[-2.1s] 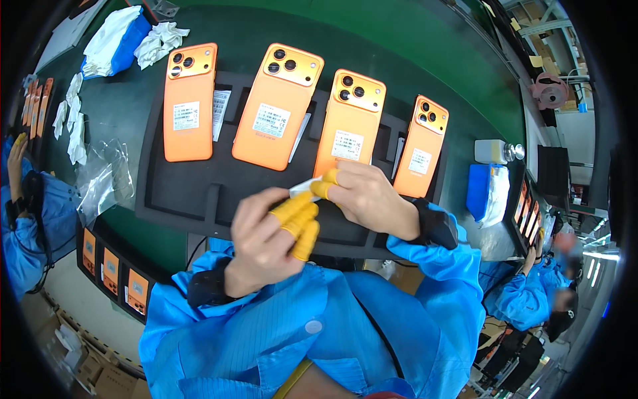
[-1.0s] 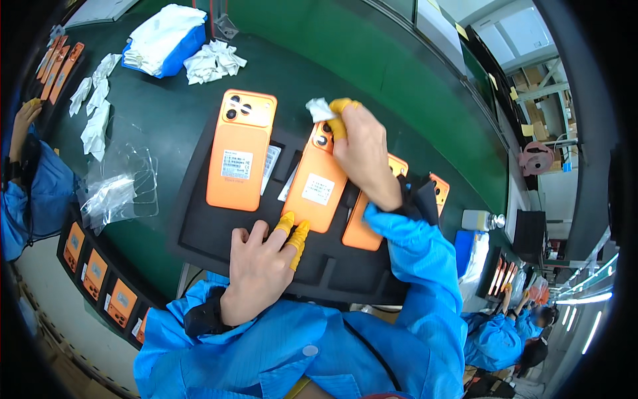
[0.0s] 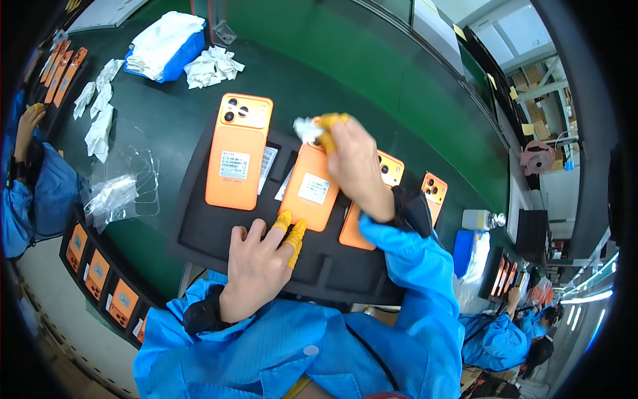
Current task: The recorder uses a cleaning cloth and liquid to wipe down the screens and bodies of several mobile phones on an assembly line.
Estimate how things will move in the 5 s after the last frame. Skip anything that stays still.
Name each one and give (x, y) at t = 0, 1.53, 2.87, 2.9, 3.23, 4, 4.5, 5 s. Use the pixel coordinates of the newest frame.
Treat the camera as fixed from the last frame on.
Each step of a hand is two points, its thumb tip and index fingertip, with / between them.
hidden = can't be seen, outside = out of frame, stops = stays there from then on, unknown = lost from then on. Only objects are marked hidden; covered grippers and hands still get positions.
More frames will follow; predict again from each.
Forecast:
white cleaning cloth: (309, 130) (322, 114) (308, 127) (310, 127) (310, 121) (315, 146) (314, 146) (310, 135)
left hand: (289, 253)/(290, 237) (289, 256)/(295, 236) (282, 260)/(288, 244) (282, 261)/(286, 247) (285, 258)/(296, 235) (287, 269)/(297, 253) (291, 268)/(303, 246) (288, 270)/(298, 251)
right hand: (333, 146)/(325, 132) (338, 130)/(335, 118) (332, 133)/(326, 122) (334, 134)/(327, 123) (331, 127)/(328, 114) (338, 148)/(332, 137) (338, 150)/(330, 137) (333, 143)/(328, 131)

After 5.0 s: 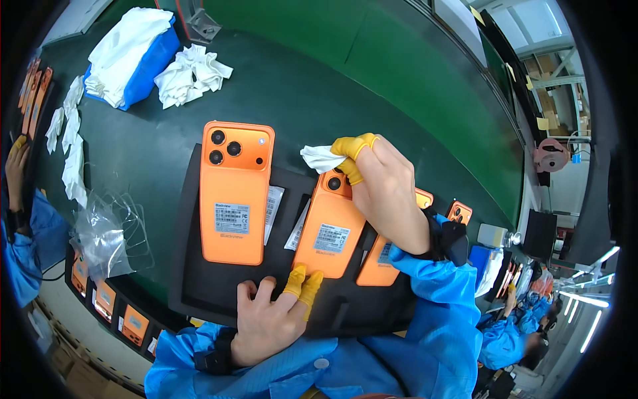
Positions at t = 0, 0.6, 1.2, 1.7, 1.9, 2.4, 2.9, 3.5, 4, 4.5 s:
white cleaning cloth: (322, 158) (347, 174) (291, 210) (319, 294) (294, 236) (199, 154) (216, 208) (244, 135) (266, 187) (246, 223)
left hand: (299, 303)/(309, 285) (299, 300)/(302, 285) (296, 286)/(294, 280) (226, 264)/(188, 233) (238, 286)/(211, 260) (241, 280)/(219, 252) (244, 280)/(225, 249) (241, 277)/(226, 246) stops
right hand: (350, 167)/(345, 155) (364, 190)/(363, 176) (324, 224)/(319, 219) (341, 288)/(333, 280) (321, 239)/(310, 222) (241, 166)/(225, 157) (247, 193)/(234, 186) (272, 144)/(260, 130) (297, 198)/(282, 186) (281, 221)/(270, 214)

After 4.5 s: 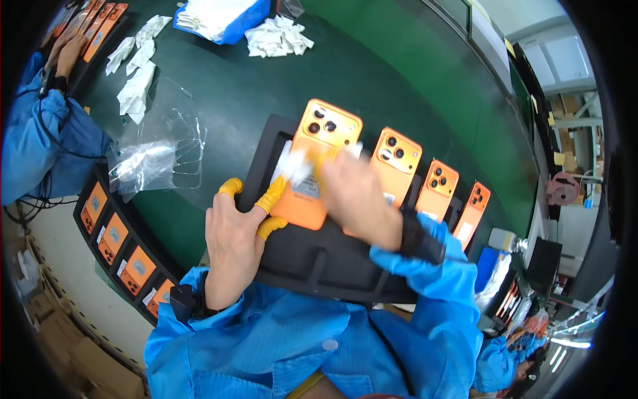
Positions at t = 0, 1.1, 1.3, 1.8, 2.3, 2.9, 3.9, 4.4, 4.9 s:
white cleaning cloth: (296, 167) (315, 158) (282, 221) (273, 157) (291, 222) (325, 102) (403, 203) (414, 196) (413, 200)
left hand: (274, 220)/(273, 185) (274, 221)/(269, 182) (272, 219)/(259, 173) (281, 215)/(252, 164) (290, 230)/(272, 177) (275, 207)/(268, 176) (254, 169)/(258, 125) (410, 197)/(408, 185) (414, 191)/(418, 181)
right hand: (327, 172)/(321, 161) (341, 176)/(336, 164) (311, 228)/(305, 219) (306, 161)/(297, 153) (317, 227)/(308, 223) (338, 110)/(342, 99) (421, 202)/(411, 183) (432, 202)/(426, 181) (436, 210)/(435, 176)

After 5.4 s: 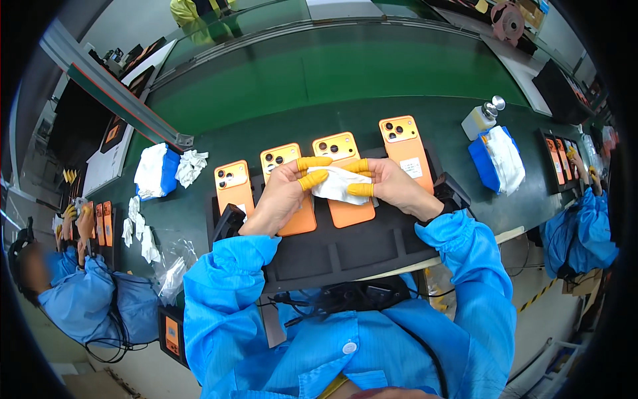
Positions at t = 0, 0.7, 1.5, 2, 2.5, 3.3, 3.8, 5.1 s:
white cleaning cloth: (339, 185) (342, 191) (418, 153) (411, 178) (407, 176) (416, 188) (416, 177) (492, 104)
left hand: (323, 173)/(326, 160) (335, 187)/(332, 167) (359, 301)/(370, 283) (375, 285)/(377, 279) (373, 286)/(375, 280) (376, 285)/(380, 277) (378, 281)/(380, 272) (333, 315)/(341, 302)
right hand: (346, 183)/(337, 173) (352, 192)/(347, 188) (424, 167)/(419, 151) (418, 198)/(410, 183) (416, 200)/(408, 182) (423, 207)/(413, 189) (424, 202)/(416, 182) (501, 126)/(492, 111)

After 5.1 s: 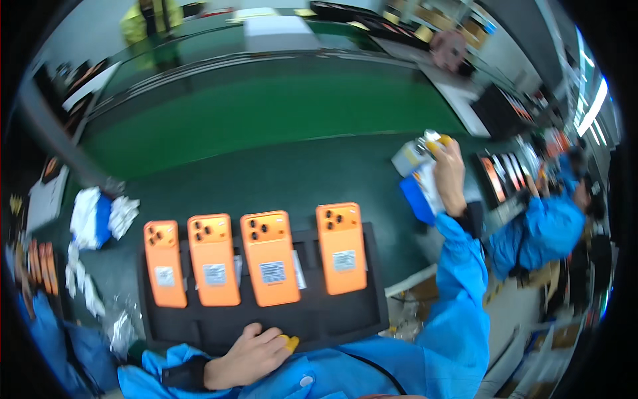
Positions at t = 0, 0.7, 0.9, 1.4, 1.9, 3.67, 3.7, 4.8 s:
white cleaning cloth: (431, 139) (294, 209) (286, 221) (284, 218) (294, 234) (299, 229) stops
left hand: (283, 359)/(289, 346) (293, 318)/(292, 306) (297, 321)/(292, 312) stops
right hand: (439, 159)/(430, 145) (315, 222)/(297, 210) (300, 241)/(284, 225) (300, 239)/(284, 225) (311, 253)/(294, 240) (312, 244)/(297, 231) stops

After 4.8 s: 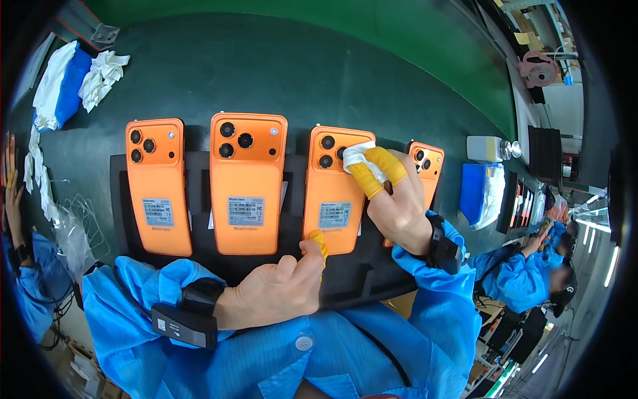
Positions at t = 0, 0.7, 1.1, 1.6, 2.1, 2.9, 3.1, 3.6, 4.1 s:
white cleaning cloth: (359, 157) (359, 153) (355, 157) (358, 155) (350, 142) (297, 143) (294, 137) (293, 137) (273, 145)
left hand: (304, 272)/(299, 263) (305, 272)/(302, 258) (306, 273)/(301, 260) (306, 272)/(300, 260) (309, 272)/(303, 261) (284, 244)/(279, 230) (283, 241)/(280, 231) (288, 242)/(282, 230) (296, 246)/(284, 234)
right hand: (364, 185)/(359, 162) (365, 182)/(361, 158) (364, 186)/(355, 162) (361, 183)/(357, 161) (357, 167)/(346, 146) (311, 169)/(287, 148) (316, 162)/(286, 140) (307, 165)/(284, 144) (291, 174)/(269, 151)

